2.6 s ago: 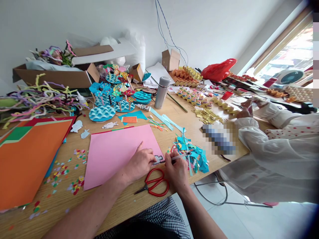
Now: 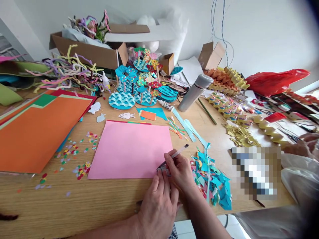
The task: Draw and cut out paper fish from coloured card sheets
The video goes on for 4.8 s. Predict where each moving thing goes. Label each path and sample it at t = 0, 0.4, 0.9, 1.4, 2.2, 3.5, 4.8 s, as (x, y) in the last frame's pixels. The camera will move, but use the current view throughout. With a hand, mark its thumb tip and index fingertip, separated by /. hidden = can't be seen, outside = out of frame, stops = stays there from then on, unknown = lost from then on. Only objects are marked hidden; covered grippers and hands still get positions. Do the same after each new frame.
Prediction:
white pen with black tip: (173, 156) (173, 157) (172, 158) (172, 158) (172, 161) (172, 165) (172, 165)
right hand: (165, 155)/(167, 163) (163, 156)/(166, 165) (163, 157)/(165, 165) (162, 158)/(164, 165) (162, 161)/(163, 168) (162, 165)/(163, 170) (161, 164)/(163, 171)

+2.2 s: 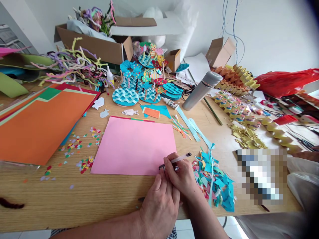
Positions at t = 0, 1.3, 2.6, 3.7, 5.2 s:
white pen with black tip: (176, 160) (176, 164) (175, 164) (176, 163) (182, 165)

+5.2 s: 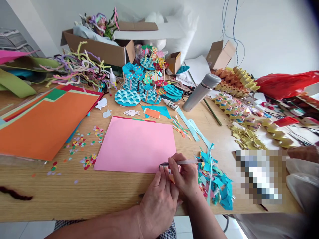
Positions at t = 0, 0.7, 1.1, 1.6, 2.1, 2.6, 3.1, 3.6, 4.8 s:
white pen with black tip: (180, 163) (215, 200) (186, 191) (183, 189) (184, 189) (186, 188) (189, 187) (188, 185) outside
left hand: (182, 197)/(174, 175) (162, 169)/(167, 171) (161, 165)/(167, 170) (161, 166)/(166, 170) (162, 168)/(166, 170) (163, 168)/(166, 172) (162, 168)/(166, 171) (161, 167)/(166, 171) (162, 171)/(168, 171)
right hand: (170, 159)/(170, 166) (195, 185)/(194, 186) (171, 179)/(168, 180) (170, 179)/(166, 177) (170, 178)/(167, 178) (173, 177)/(169, 180) (175, 177)/(171, 180) (177, 177)/(174, 181) (247, 216)/(242, 199)

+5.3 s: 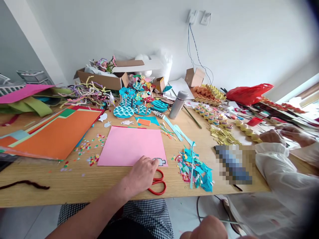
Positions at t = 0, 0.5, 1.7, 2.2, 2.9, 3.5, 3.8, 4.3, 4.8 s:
pale blue paper fish template: (160, 162) (160, 162) (157, 162) (157, 161) (157, 163) (165, 139) (156, 134) (139, 120) (128, 122)
left hand: (151, 170)/(156, 170) (152, 172)/(157, 171) (144, 167)/(150, 167) (135, 170)/(139, 169) (136, 165)/(137, 168) (136, 164)/(137, 167) (137, 168)/(137, 168) (138, 168)/(138, 167) (139, 169)/(138, 168)

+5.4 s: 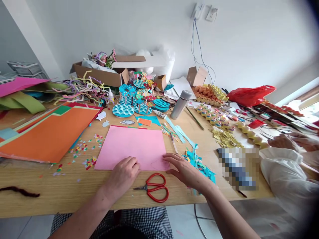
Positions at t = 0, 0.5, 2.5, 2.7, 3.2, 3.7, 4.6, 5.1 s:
pink card sheet: (133, 147) (134, 148) (125, 123) (125, 124) (128, 127) (130, 127) (130, 130) (132, 131)
red-handled scissors: (154, 188) (154, 188) hidden (139, 182) (134, 181) stops
left hand: (138, 169)/(139, 170) (139, 167)/(140, 170) (103, 117)/(111, 113) (100, 119)/(108, 113) (104, 120)/(113, 115) (106, 121)/(114, 116) (108, 121)/(116, 119) (110, 122)/(117, 120)
right hand: (168, 172)/(161, 160) (169, 163)/(166, 167) unknown

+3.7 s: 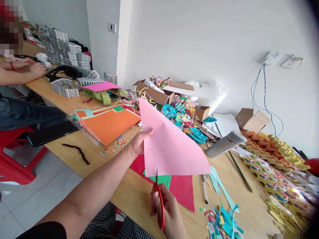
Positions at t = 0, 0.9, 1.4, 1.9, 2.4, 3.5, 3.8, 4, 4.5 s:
pink card sheet: (169, 145) (170, 147) (170, 149) (171, 150) (171, 151) (172, 155) stops
red-handled scissors: (159, 199) (158, 198) (157, 197) (159, 194) (160, 192) (162, 197) (162, 198) (161, 196) (161, 194)
left hand: (154, 131)/(161, 129) (156, 132)/(161, 132) (156, 133)/(162, 133) (158, 134)/(164, 135) (158, 136)/(165, 136) (160, 137)/(167, 138) (160, 137)/(167, 138) (161, 140)/(168, 142) (162, 141)/(170, 143)
right hand: (154, 191)/(154, 200) (154, 189)/(153, 200) (152, 188)/(152, 200) (154, 185)/(154, 198) (154, 183)/(153, 195) (157, 186)/(152, 197) (157, 186)/(153, 199) (155, 185)/(155, 202) (154, 184)/(156, 200)

